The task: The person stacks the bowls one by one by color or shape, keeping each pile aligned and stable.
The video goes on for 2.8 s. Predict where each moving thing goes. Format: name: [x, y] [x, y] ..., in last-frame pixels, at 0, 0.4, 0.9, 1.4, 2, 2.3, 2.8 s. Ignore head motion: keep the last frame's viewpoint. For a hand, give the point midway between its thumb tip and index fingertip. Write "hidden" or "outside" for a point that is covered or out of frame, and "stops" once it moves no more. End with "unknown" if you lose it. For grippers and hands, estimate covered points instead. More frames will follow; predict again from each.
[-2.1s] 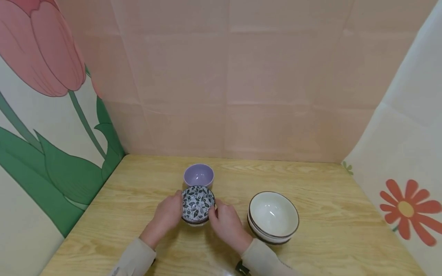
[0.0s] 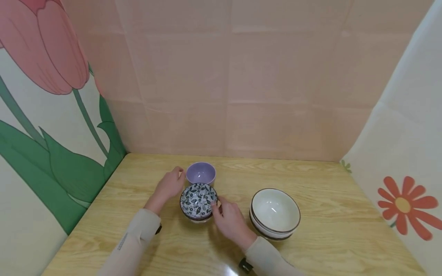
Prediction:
small purple bowl: [201, 174] [201, 174] [201, 175] [200, 174] [197, 174] [193, 175] [188, 172]
left hand: [195, 170] [197, 170] [200, 175] [199, 177] [195, 178] [192, 179] [188, 175]
right hand: [225, 200] [218, 210] stops

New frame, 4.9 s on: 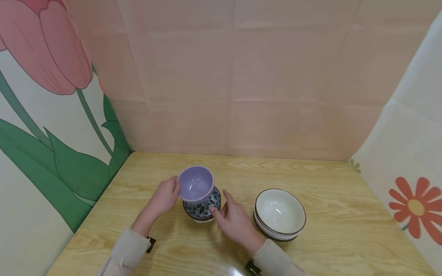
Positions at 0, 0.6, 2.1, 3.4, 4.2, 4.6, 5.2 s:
small purple bowl: [195, 184] [196, 190] [201, 197] stops
left hand: [192, 182] [193, 186] [198, 191] [197, 194] [199, 189] [200, 188] [199, 192]

